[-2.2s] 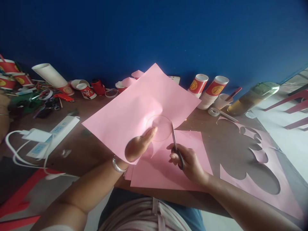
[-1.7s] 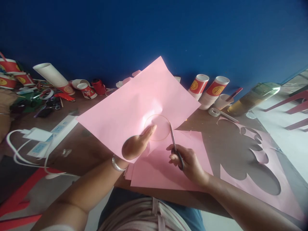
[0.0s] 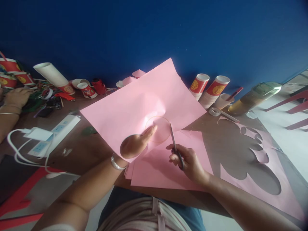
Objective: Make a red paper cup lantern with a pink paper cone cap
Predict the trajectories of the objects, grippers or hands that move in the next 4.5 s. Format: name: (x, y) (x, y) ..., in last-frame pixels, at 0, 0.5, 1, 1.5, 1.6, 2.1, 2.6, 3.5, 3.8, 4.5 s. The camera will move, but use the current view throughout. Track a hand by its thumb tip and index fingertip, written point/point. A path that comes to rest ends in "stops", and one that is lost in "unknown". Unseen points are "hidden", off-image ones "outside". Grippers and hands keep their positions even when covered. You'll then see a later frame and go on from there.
left hand: (140, 135)/(155, 128) (138, 134)/(153, 126) (140, 132)/(153, 125) (138, 132)/(157, 124) (140, 133)/(157, 125) (138, 132)/(157, 126) (138, 132)/(156, 126) (135, 130)/(155, 124) (136, 128)/(153, 120) unknown

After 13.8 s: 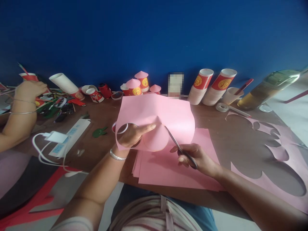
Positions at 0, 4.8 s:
right hand: (176, 159)/(172, 156) (175, 160)/(187, 164)

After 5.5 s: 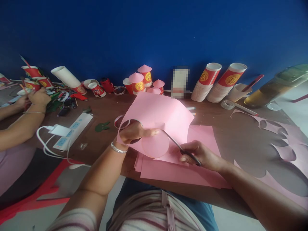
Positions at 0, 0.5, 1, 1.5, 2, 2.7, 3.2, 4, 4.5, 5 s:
pink paper sheet with round hole: hidden (158, 122) (159, 123) (159, 125) (160, 126) (161, 130) (161, 130) (161, 132) (169, 126) hidden
black-handled scissors: (182, 150) (183, 150) (183, 151) (183, 152) (182, 152) (182, 154) (181, 154) (181, 155) (185, 147) (190, 146)
right hand: (178, 159)/(189, 163) (178, 159)/(191, 162) (178, 160)/(192, 161) (178, 161)/(190, 161) (178, 162)/(188, 162) (178, 162)/(189, 163) (177, 164)/(187, 165) (177, 164)/(189, 166) (180, 156)/(189, 158) (181, 147)/(176, 144)

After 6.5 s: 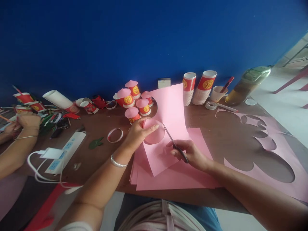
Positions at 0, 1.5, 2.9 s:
pink paper sheet with round hole: (168, 128) (168, 134) (167, 136)

